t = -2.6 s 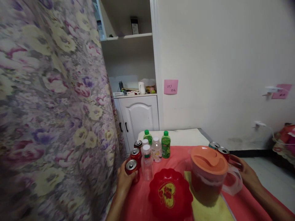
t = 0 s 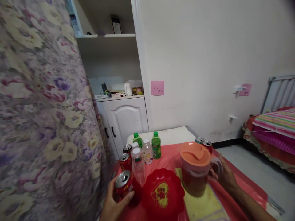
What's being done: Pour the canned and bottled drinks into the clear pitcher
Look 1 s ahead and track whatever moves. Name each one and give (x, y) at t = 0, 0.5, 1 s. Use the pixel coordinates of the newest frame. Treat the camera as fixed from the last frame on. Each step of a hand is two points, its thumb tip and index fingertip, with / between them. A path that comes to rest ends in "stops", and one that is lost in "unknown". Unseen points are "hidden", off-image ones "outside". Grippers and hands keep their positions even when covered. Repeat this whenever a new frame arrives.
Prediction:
red drink can: (127, 187) (144, 185) (152, 185)
left hand: (131, 189)/(122, 176) (148, 189)/(137, 173) (159, 191)/(148, 173)

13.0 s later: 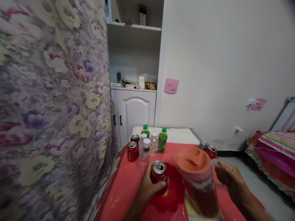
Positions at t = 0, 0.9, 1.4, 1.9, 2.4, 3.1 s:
red drink can: (159, 176) (163, 174) (162, 175) (164, 176) (165, 176) (167, 181)
clear pitcher with orange lid: (198, 179) (201, 164) (200, 166) stops
left hand: (166, 184)/(160, 165) (168, 180)/(160, 164) (168, 181)/(161, 164) (169, 185)/(163, 166) (170, 184)/(164, 165) (172, 193)/(166, 169)
right hand: (218, 161)/(222, 174) (225, 161)/(227, 174) (225, 163)/(225, 176) unknown

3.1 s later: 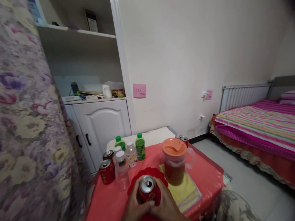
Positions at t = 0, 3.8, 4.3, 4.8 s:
red drink can: (147, 191) hidden (193, 151) (193, 151)

